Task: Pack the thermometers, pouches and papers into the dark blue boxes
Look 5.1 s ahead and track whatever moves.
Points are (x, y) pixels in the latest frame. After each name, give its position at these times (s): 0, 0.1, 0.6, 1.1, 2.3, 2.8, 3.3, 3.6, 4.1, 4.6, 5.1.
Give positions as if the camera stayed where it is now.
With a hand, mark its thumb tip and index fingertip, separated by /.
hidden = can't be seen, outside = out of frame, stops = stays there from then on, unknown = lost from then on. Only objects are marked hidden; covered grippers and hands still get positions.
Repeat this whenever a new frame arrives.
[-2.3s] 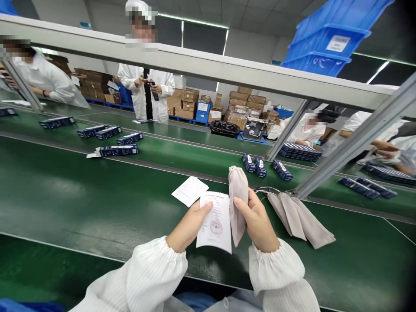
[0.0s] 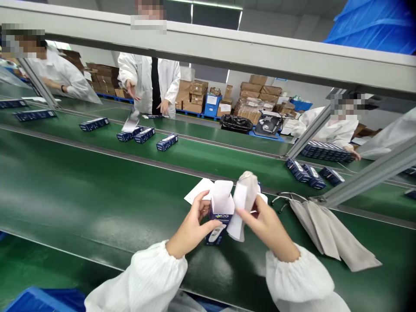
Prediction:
grey drawstring pouch: (246, 198) (271, 194) (251, 192) (230, 215) hidden hidden hidden hidden hidden hidden hidden
white leaflet with stamped certificate: (239, 212) (260, 205) (237, 202) hidden hidden hidden hidden hidden hidden hidden hidden
dark blue thermometer box: (218, 222) (224, 221) (231, 220) (222, 219) (235, 216) (234, 217) (265, 166) (302, 171) stops
grey drawstring pouch: (322, 229) (322, 229) (322, 229) (322, 229) (322, 229) (322, 229) (322, 229) (322, 229) (322, 229) (322, 229) (317, 221)
white leaflet with stamped certificate: hidden hidden hidden hidden hidden hidden hidden (207, 191) (218, 193) (263, 236) (263, 248)
left hand: (219, 219)/(210, 193) (225, 223)/(218, 194) (237, 220)/(232, 198) (232, 226)/(229, 201) (225, 222)/(229, 216) (229, 224)/(220, 191) (209, 207)/(210, 199) (208, 194)/(211, 193) (217, 192)/(217, 187) (257, 218)/(260, 219) (263, 230)/(256, 221)
right hand: (240, 208)/(243, 201) (262, 195)/(255, 189) (239, 211)/(243, 197) (233, 215)/(229, 218) (236, 223)/(235, 214) (230, 225)/(227, 208) (272, 164)/(269, 166) (263, 201)/(261, 194) (260, 219)/(259, 218) (264, 234)/(262, 241) (315, 218)/(318, 214)

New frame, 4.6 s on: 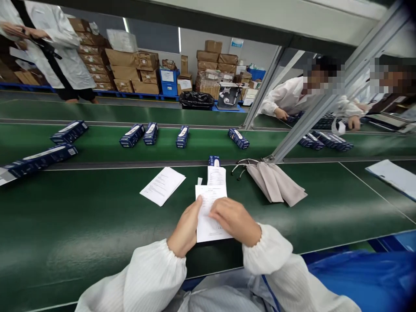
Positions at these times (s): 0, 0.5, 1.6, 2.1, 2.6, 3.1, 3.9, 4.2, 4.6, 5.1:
dark blue thermometer box: (40, 161) (40, 161) (40, 161) (40, 161) (40, 161) (32, 164) (93, 231) (115, 226) (178, 215) (183, 203)
grey drawstring pouch: (270, 182) (265, 180) (183, 182) (145, 200) (111, 200) (131, 189) (171, 199) (181, 198) (204, 185) (218, 181)
white leaflet with stamped certificate: (212, 213) (216, 223) (158, 212) (145, 215) (101, 210) (121, 196) (161, 210) (173, 207) (197, 201) (211, 186)
left hand: (205, 198)/(212, 197) (212, 207)/(210, 199) (152, 192)/(163, 185) (140, 195)/(142, 180) (94, 192)/(100, 175) (24, 160)/(22, 158) (92, 221)/(86, 209) (99, 223)/(104, 198) (165, 202)/(169, 185) (182, 211)/(178, 189)
right hand: (210, 213)/(211, 218) (261, 179)/(264, 175) (171, 187)/(172, 173) (146, 208)/(146, 185) (106, 205)/(112, 197) (115, 193)/(127, 187) (157, 206)/(165, 198) (170, 204)/(174, 194) (195, 199)/(193, 186) (207, 181)/(205, 171)

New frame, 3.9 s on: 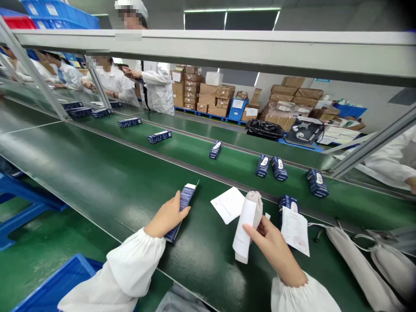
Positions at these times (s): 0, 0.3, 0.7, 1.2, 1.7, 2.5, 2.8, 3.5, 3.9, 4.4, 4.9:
dark blue thermometer box: (181, 212) (208, 220) (262, 243) (271, 234) (271, 236) (284, 238) (288, 235) (289, 236) (296, 243) outside outside
grey drawstring pouch: (252, 221) (276, 230) (327, 234) (354, 240) (315, 217) (299, 228) hidden hidden hidden hidden hidden
white leaflet with stamped certificate: (244, 228) (262, 233) (303, 244) (331, 238) (287, 219) hidden hidden hidden hidden hidden hidden
left hand: (189, 206)/(183, 193) (213, 215)/(210, 194) (262, 225)/(263, 208) (278, 244)/(272, 217) (286, 240)/(283, 215) (278, 226)/(277, 207) (284, 231)/(288, 212) (281, 241)/(289, 240) (276, 228)/(271, 201) (241, 214)/(241, 211) (246, 199)/(244, 194)
right hand: (246, 223)/(247, 217) (265, 229)/(260, 219) (305, 241)/(293, 222) (334, 232)/(317, 215) (291, 228)/(298, 213) (303, 226)/(287, 210) (294, 227)/(292, 213) (300, 249)/(296, 241) (304, 239)/(297, 219) (324, 189)/(320, 188) (297, 244)/(297, 240)

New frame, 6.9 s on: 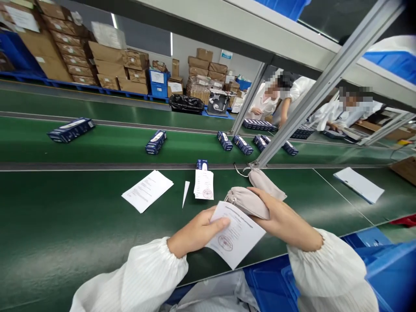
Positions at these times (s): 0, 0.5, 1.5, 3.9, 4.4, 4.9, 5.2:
grey drawstring pouch: (249, 203) (187, 192) (141, 215) hidden hidden (141, 222) (149, 216)
white leaflet with stamped certificate: (233, 234) (186, 234) hidden hidden hidden (154, 222) (156, 215)
left hand: (228, 218)/(234, 216) (185, 212)/(193, 211) (163, 209)/(158, 190) (156, 206)/(153, 199) (151, 204)/(151, 204) (143, 200)/(145, 197) (146, 196)/(149, 190)
right hand: (251, 217)/(244, 191) (194, 200)/(195, 187) (162, 228)/(162, 202) unknown

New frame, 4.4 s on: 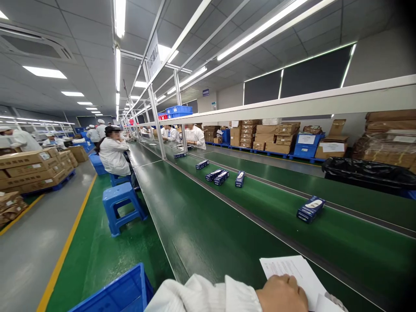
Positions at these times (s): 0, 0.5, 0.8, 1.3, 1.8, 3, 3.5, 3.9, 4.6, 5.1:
white instruction leaflets: (294, 276) (302, 263) (302, 265) (300, 259) (303, 261) (282, 256) (280, 254) (287, 263) stops
left hand: (304, 299)/(301, 295) (304, 287)/(301, 282) (308, 285)/(308, 276) (312, 290)/(303, 270) (313, 290)/(306, 271) (274, 245)/(270, 248) (271, 245)/(270, 243) (338, 295)/(334, 280) outside outside

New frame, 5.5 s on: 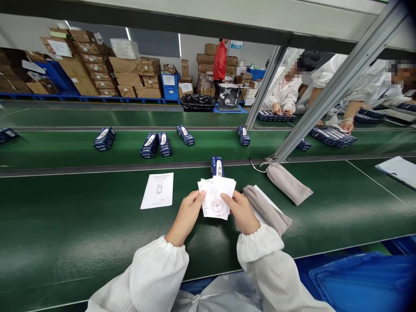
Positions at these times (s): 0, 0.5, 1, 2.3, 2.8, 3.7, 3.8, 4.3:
stack of red-stamped certificates: (216, 197) (217, 198) (223, 203) (202, 207) (200, 201) (196, 211) (197, 212) (201, 213)
single red-stamped certificate: hidden hidden (194, 202) (184, 213) (177, 209) (160, 200) (159, 200) (159, 196)
left hand: (206, 192)/(210, 193) (202, 193)/(207, 194) (193, 196)/(194, 203) (189, 202)/(186, 210) (171, 202)/(174, 209) (159, 191)/(159, 191) (161, 189)/(158, 190) (162, 186)/(158, 184)
right hand: (223, 194)/(218, 190) (225, 197)/(220, 192) (230, 200)/(226, 196) (206, 204)/(203, 196) (204, 198)/(203, 190) (202, 206)/(200, 197) (202, 207)/(200, 198) (207, 208)/(201, 201)

